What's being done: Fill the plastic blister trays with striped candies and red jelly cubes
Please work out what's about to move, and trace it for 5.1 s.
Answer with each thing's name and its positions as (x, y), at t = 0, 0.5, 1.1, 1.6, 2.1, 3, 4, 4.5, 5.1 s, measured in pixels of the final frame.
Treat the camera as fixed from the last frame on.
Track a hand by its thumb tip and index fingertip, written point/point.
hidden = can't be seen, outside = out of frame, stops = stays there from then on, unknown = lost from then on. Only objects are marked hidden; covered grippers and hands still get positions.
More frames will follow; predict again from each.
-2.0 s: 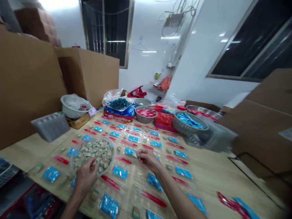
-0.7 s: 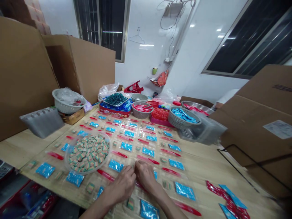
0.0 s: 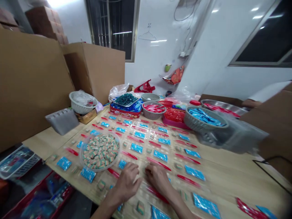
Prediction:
clear bowl of striped candies: (100, 151) (101, 150) (119, 145) (161, 171) stops
left hand: (137, 177)/(139, 178) (86, 161)/(81, 158) (102, 152)/(101, 148) (139, 169)/(141, 165) (146, 163)/(148, 163) (145, 166)/(150, 165) (157, 166)/(163, 161) (160, 170)/(163, 164) (159, 165)/(161, 162)
right hand: (150, 171)/(147, 175) (119, 155)/(119, 151) (138, 154)/(140, 147) (186, 190)/(183, 181) (168, 167)/(165, 167) (156, 168)/(153, 169) (168, 168)/(161, 162) (169, 169)/(166, 168) (168, 168)/(167, 168)

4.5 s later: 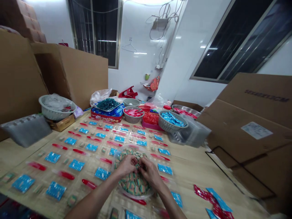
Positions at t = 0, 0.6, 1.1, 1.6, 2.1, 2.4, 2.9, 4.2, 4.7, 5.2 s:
left hand: (136, 171)/(138, 165) (135, 167)/(136, 164) (137, 165)/(136, 162) (139, 167)/(138, 161) (133, 168)/(136, 166) (133, 168)/(136, 166) (133, 168)/(137, 166) (80, 157)/(81, 161) (80, 162)/(84, 167) (86, 164)/(93, 166)
right hand: (142, 169)/(140, 168) (142, 168)/(141, 168) (137, 168)/(140, 167) (139, 165)/(142, 164) (139, 165)/(136, 166) (139, 164)/(137, 165) (142, 168)/(137, 165) (100, 161)/(101, 162) (94, 167)/(91, 167) (93, 165)/(92, 170)

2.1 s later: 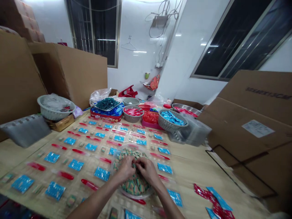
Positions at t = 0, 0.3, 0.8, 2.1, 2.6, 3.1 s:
left hand: (132, 168)/(135, 165) (133, 168)/(136, 165) (132, 168)/(136, 165) (79, 157)/(80, 161) (79, 162)/(83, 167) (85, 164)/(92, 166)
right hand: (138, 165)/(135, 165) (138, 163)/(136, 165) (141, 168)/(137, 165) (99, 161)/(101, 162) (93, 166)/(91, 167) (93, 165)/(92, 170)

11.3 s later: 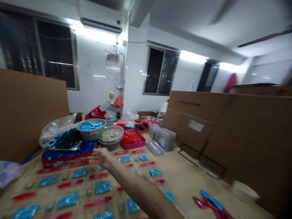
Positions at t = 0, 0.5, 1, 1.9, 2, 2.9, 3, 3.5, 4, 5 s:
filled clear blister tray: hidden outside outside outside outside outside outside outside outside (169, 207)
right hand: (93, 148)/(94, 150) outside outside outside outside outside/(166, 215) outside outside outside (178, 217)/(155, 180)

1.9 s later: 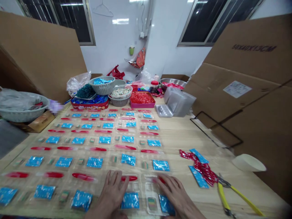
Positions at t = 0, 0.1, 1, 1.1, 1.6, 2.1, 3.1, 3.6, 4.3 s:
filled clear blister tray: (159, 196) (158, 195) (153, 160) (153, 163) (156, 168) (157, 170) (152, 144) stops
filled clear blister tray: (125, 193) (125, 193) (125, 157) (125, 159) (126, 157) (127, 160) (127, 145) stops
filled clear blister tray: (150, 125) (150, 125) (150, 125) (150, 125) (150, 125) (150, 125) (150, 125) (151, 127) (145, 113)
filled clear blister tray: (128, 123) (128, 123) (128, 123) (128, 123) (128, 123) (128, 123) (128, 123) (130, 125) (131, 111)
left hand: (123, 208)/(128, 178) (123, 202)/(128, 175) (123, 173)/(130, 147) (124, 178)/(132, 149) (123, 173)/(132, 146) (124, 176)/(135, 148) (130, 146)/(135, 126) (129, 132)/(133, 121) (129, 116)/(132, 105)
right hand: outside/(155, 179) (168, 217)/(154, 178) (158, 176)/(147, 146) (160, 181)/(148, 149) (165, 186)/(148, 152) (167, 189)/(149, 155) (154, 149)/(147, 128) (152, 135)/(147, 121) (147, 118)/(143, 106)

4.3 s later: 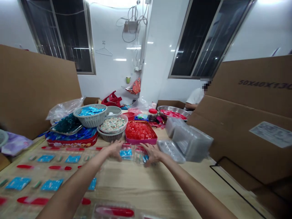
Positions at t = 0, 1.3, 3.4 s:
filled clear blister tray: (144, 155) outside (124, 161)
filled clear blister tray: (124, 151) outside (116, 186)
left hand: (121, 162)/(126, 142) outside/(125, 218) (115, 191)/(125, 182)
right hand: (146, 167)/(140, 143) outside/(146, 218) (171, 163)/(167, 159)

